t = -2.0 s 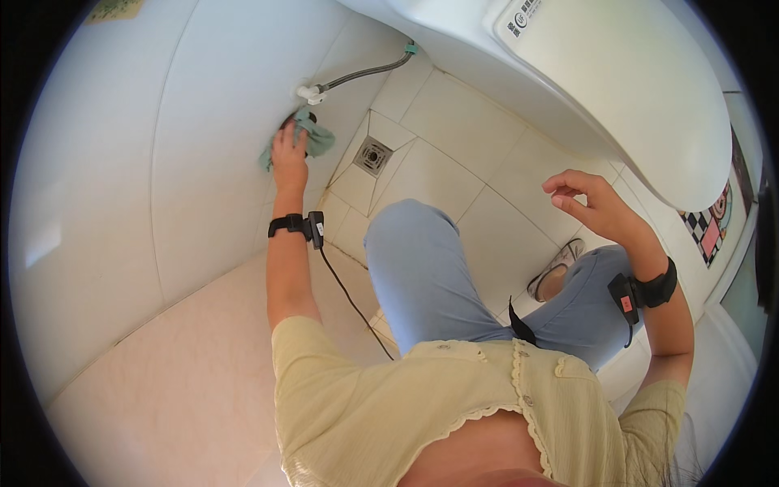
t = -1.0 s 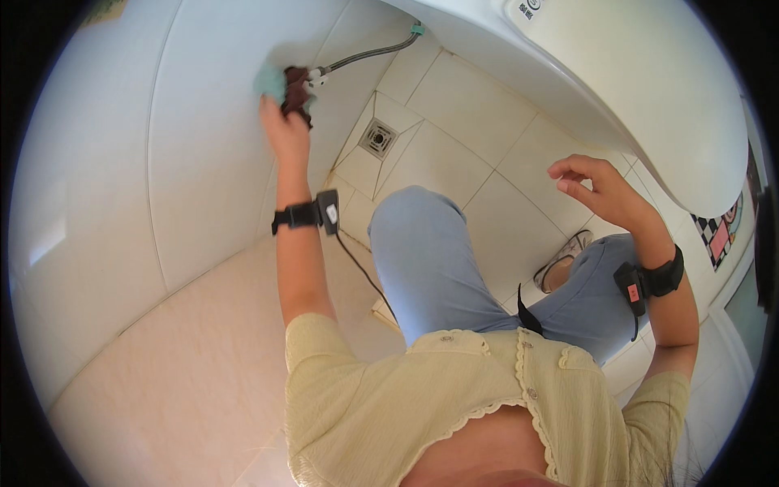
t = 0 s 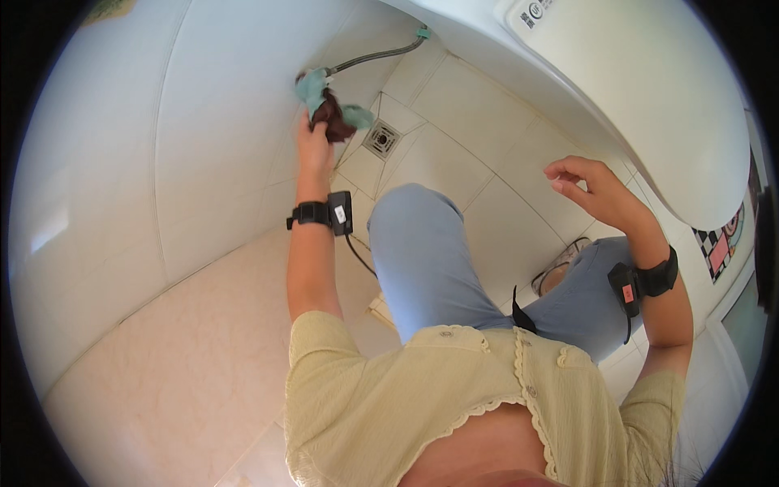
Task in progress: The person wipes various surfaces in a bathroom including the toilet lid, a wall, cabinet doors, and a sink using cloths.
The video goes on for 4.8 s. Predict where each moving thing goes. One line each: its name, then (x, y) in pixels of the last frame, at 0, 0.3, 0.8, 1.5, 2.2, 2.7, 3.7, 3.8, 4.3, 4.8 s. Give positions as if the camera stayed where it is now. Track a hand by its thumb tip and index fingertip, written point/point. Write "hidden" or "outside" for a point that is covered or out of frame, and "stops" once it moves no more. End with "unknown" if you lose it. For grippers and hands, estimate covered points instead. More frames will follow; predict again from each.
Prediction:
green cloth: (315, 91) (371, 120) (408, 167) (282, 243) (379, 304) (388, 247) (372, 291) (372, 288) (370, 264) (372, 232)
dark brown cloth: (331, 118) (342, 103) (457, 201) (367, 83) (449, 132) (488, 161) (429, 66) (468, 75) (476, 180) (503, 71)
left hand: (325, 117)/(318, 94) (328, 106)/(331, 88) (439, 216)/(416, 167) (285, 265)/(276, 259) (371, 323)/(362, 318) (379, 249)/(369, 235) (359, 292)/(358, 282) (360, 289)/(360, 280) (357, 260)/(360, 253) (366, 232)/(363, 216)
right hand: (558, 182)/(550, 171) (546, 172)/(538, 158) (443, 197)/(414, 171) (357, 77)/(347, 72) (412, 160)/(401, 149) (493, 151)/(489, 142) (449, 93)/(442, 82) (466, 79)/(459, 64) (484, 159)/(477, 150) (514, 65)/(526, 42)

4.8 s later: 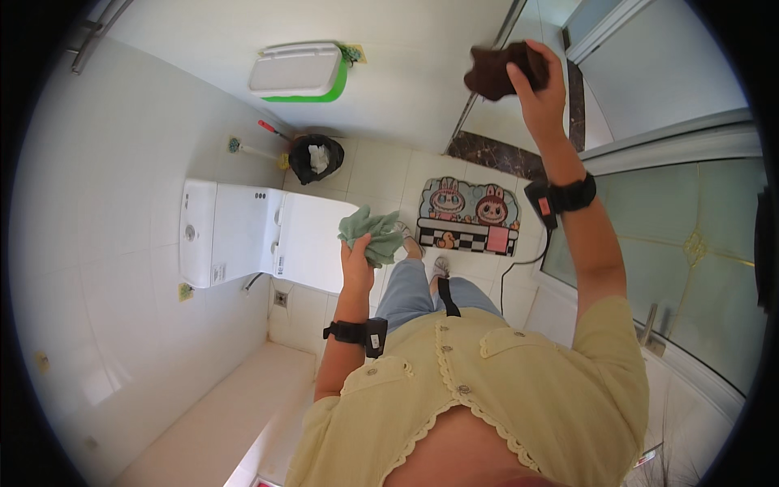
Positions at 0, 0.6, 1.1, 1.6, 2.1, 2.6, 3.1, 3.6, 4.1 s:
green cloth: (371, 233) (356, 260) (350, 231) (370, 219) (352, 248) (343, 241) (348, 239) (359, 201) (399, 154)
dark brown cloth: (502, 71) (455, 149) (448, 145) (559, 121) (525, 47) (591, 53) (521, 80) (502, 90) (423, 180)
left hand: (366, 232)/(362, 216) (356, 262)/(350, 248) (347, 232)/(339, 213) (368, 213)/(358, 201) (349, 245)/(338, 232) (345, 236)/(335, 225) (352, 232)/(343, 222) (371, 202)/(361, 187) (407, 151)/(425, 145)
right hand: (512, 64)/(525, 42) (466, 158)/(453, 149) (457, 154)/(443, 140) (573, 137)/(560, 104) (522, 56)/(516, 19) (594, 59)/(584, 22) (521, 88)/(506, 61) (510, 76)/(500, 61) (446, 215)/(421, 200)

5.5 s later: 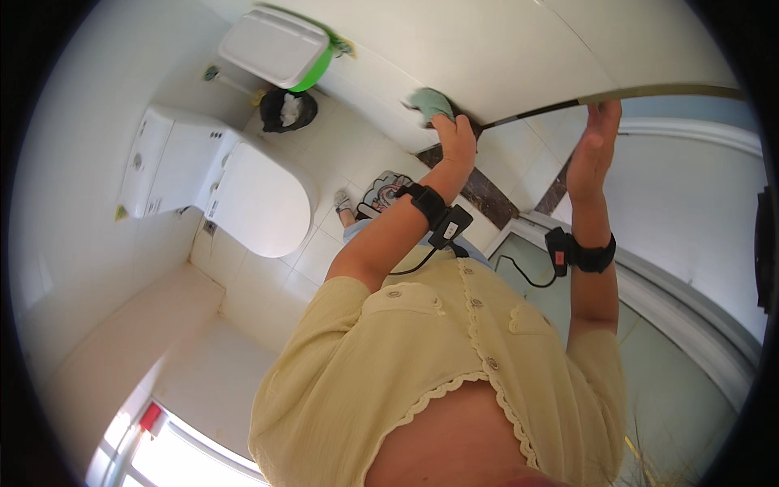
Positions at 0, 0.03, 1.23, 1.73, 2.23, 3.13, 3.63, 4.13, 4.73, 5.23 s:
green cloth: (430, 105) (436, 105) (419, 117) (414, 131) (381, 49) (379, 116) (408, 117) (402, 67) (390, 92) (347, 64)
dark brown cloth: (469, 125) (473, 125) (443, 146) (443, 148) (392, 66) (376, 108) (406, 108) (409, 64) (395, 89) (358, 72)
left hand: (467, 114)/(455, 101) (472, 113)/(459, 101) (432, 131)/(429, 114) (412, 147)/(408, 135) (299, 197)/(225, 221) (282, 275)/(250, 281) (277, 253)/(262, 250) (296, 258)/(284, 244) (307, 275)/(306, 248) (326, 282)/(324, 247)
right hand: (599, 136)/(609, 82) (604, 143)/(614, 91) (445, 135)/(440, 98) (447, 113)/(438, 113) (385, 74)/(392, 43) (360, 101)/(352, 105) (384, 95)/(387, 101) (391, 61)/(386, 53) (379, 99)/(370, 79) (346, 91)/(343, 64)

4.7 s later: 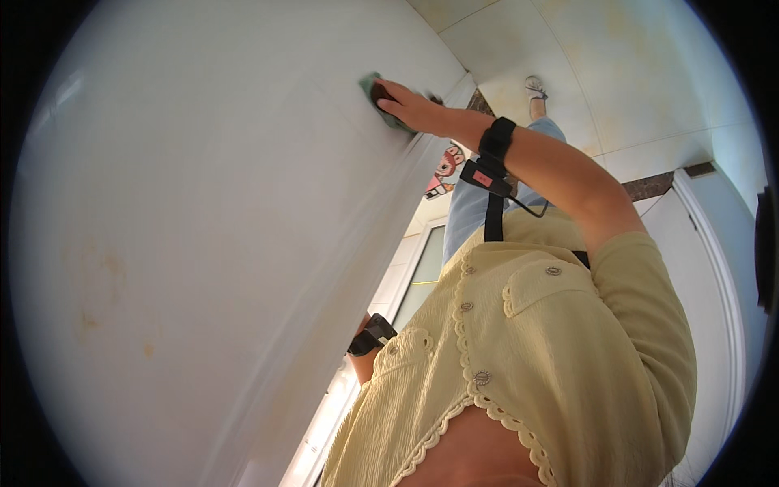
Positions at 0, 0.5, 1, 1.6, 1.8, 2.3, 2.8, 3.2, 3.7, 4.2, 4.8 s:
green cloth: (380, 97) (336, 72) (303, 100) (333, 74) (357, 131) (383, 99) (382, 114) (371, 237) (307, 201) (161, 121) (401, 116)
dark brown cloth: (385, 95) (347, 79) (318, 114) (338, 103) (359, 147) (384, 109) (380, 129) (381, 259) outside (234, 51) (461, 122)
left hand: (305, 282)/(302, 255) (323, 289)/(320, 254) (317, 371)/(300, 327) (300, 444)/(263, 398) (324, 428)/(287, 386) (312, 413)/(283, 383) (311, 405)/(284, 365) (297, 415)/(271, 379) (276, 452)/(252, 430) (273, 455)/(252, 444) (311, 390)/(284, 384)
right hand: (370, 105)/(360, 86) (336, 99)/(332, 72) (312, 135)/(312, 101) (327, 118)/(335, 86) (354, 151)/(362, 124) (365, 116)/(373, 93) (371, 137)/(377, 116) (370, 206)/(375, 203) outside (227, 118)/(193, 125) (425, 141)/(407, 130)

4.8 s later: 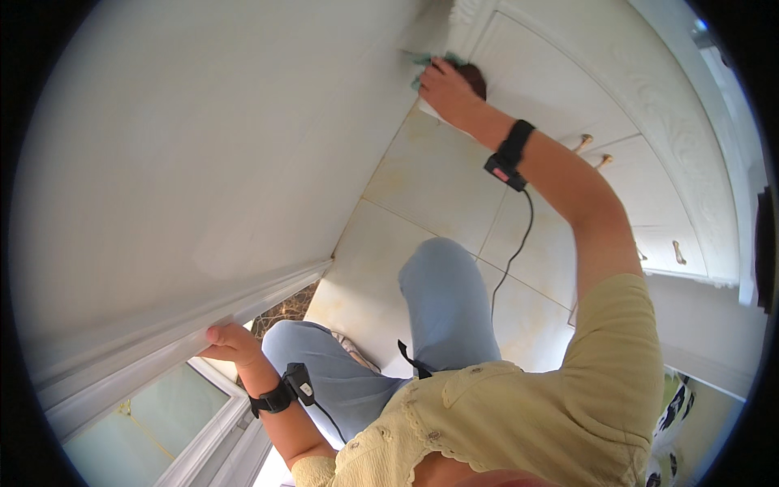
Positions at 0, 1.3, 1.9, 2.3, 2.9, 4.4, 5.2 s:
green cloth: (431, 67) hidden (535, 29) (644, 109) (566, 93) (462, 69) (608, 58)
dark brown cloth: (469, 80) (580, 8) (550, 50) (633, 101) (558, 105) (543, 127) (656, 137)
left hand: (205, 332)/(160, 327) (199, 124)/(159, 117) (236, 71)/(227, 41) outside (443, 14)/outside (462, 61)/(462, 60) (602, 87)/(610, 69)
right hand: (438, 90)/(427, 81) (580, 12)/outside (550, 56)/(545, 41) (635, 97)/(657, 99) (559, 93)/(573, 93) (560, 124)/(557, 123) (628, 144)/(644, 133)

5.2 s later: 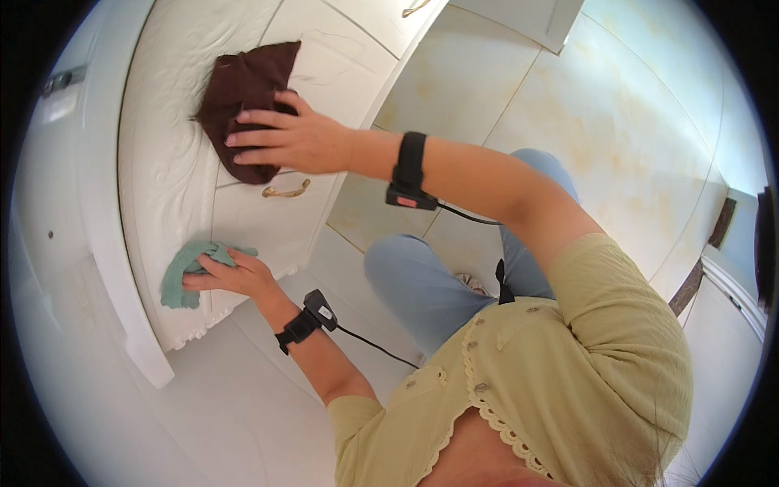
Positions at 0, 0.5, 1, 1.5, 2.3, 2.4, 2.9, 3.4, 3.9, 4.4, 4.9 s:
green cloth: (192, 268) (212, 227) (201, 221) (173, 273) outside outside outside hidden (428, 14) outside outside
dark brown cloth: (246, 103) (362, 51) (313, 25) outside hidden hidden outside outside hidden hidden hidden
left hand: (228, 243)/(200, 245) (241, 194)/(216, 202) (226, 195)/(204, 205) (201, 240)/(177, 250) outside outside outside outside (438, 11)/outside (403, 1)/outside outside
right hand: (283, 151)/(248, 150) (355, 69)/(357, 29) (317, 35)/outside outside unknown

